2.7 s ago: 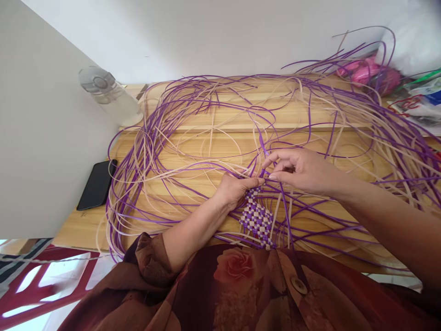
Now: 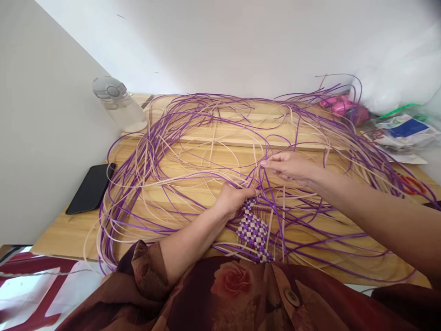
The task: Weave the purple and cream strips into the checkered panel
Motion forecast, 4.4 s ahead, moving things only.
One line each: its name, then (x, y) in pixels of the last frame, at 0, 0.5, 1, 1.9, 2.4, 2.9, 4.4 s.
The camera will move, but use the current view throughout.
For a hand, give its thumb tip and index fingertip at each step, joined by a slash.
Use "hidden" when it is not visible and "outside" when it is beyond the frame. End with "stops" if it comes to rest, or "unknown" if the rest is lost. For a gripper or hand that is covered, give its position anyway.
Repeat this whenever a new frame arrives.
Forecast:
long purple strip: (256, 171) hidden hidden (218, 178) hidden hidden hidden

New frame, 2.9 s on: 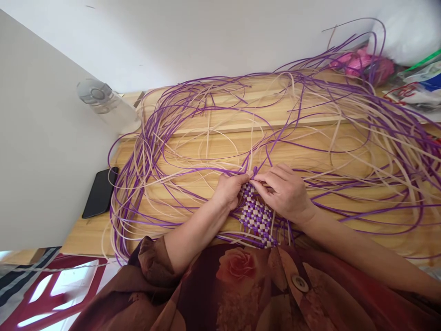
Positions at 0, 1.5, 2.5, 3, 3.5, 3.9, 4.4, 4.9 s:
left hand: (258, 172)/(250, 173) (263, 175)/(255, 178) (253, 162)/(256, 169) (247, 178)/(245, 176) (260, 177)/(260, 173) (267, 175)/(263, 169) (265, 176)/(260, 172) (263, 175)/(259, 172)
right hand: (255, 181)/(255, 183) (260, 193)/(257, 201) (259, 160)/(264, 169) (257, 162)/(262, 170) (258, 160)/(262, 170) (260, 158)/(268, 151) (269, 154)/(264, 155) (259, 184)/(251, 174)

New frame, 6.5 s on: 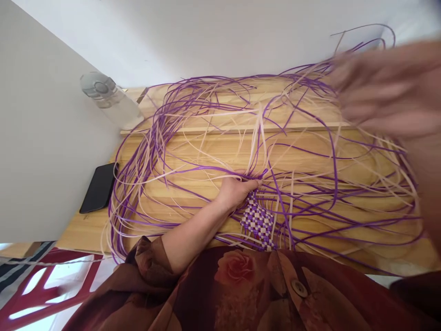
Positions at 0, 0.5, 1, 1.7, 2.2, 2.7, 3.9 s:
long cream strip: hidden hidden (353, 160) (263, 179) (263, 179) (265, 183) (268, 162)

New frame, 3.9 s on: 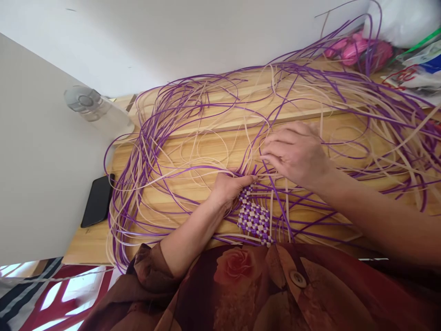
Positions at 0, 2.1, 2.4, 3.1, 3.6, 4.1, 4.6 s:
long cream strip: (260, 156) hidden (226, 143) (222, 165) (218, 167) (218, 169) hidden
left hand: (264, 176)/(257, 171) (258, 178)/(254, 174) (258, 177)/(253, 173) (258, 177)/(253, 168) (255, 174)/(246, 164) (258, 174)/(249, 163) (256, 174)/(245, 172)

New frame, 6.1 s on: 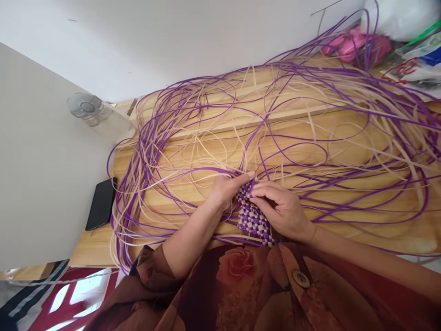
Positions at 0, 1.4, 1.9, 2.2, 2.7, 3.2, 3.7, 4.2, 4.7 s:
purple and cream checkered woven panel: (254, 217) (253, 215) (253, 210) (253, 212) (256, 208) (254, 209) stops
left hand: (258, 173)/(252, 175) (259, 175)/(253, 176) (249, 164)/(248, 173) (237, 156)/(246, 168) (247, 174)/(245, 179) (235, 184)/(238, 183) (235, 181)/(232, 181) stops
right hand: (255, 198)/(250, 199) (288, 106)/(290, 110) unknown

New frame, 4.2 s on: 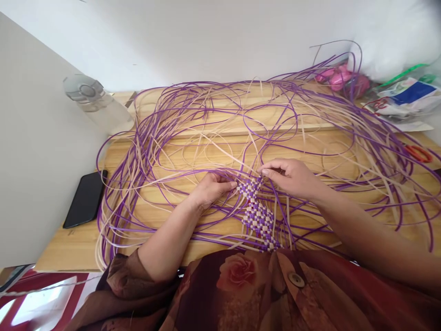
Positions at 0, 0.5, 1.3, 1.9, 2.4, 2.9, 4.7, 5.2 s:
long cream strip: hidden hidden hidden hidden (249, 157) (256, 168) (259, 170) hidden
left hand: (242, 184)/(241, 180) (241, 185)/(240, 183) (257, 184)/(256, 179) (260, 183)/(255, 176) (259, 181)/(253, 176) (259, 181)/(255, 176) (257, 180)/(253, 176) (255, 181)/(252, 176)
right hand: (263, 171)/(258, 173) (266, 170)/(260, 173) (256, 174)/(260, 176) (247, 175)/(249, 175) (254, 160)/(258, 159) (249, 167)/(254, 171) (267, 172)/(260, 170) unknown

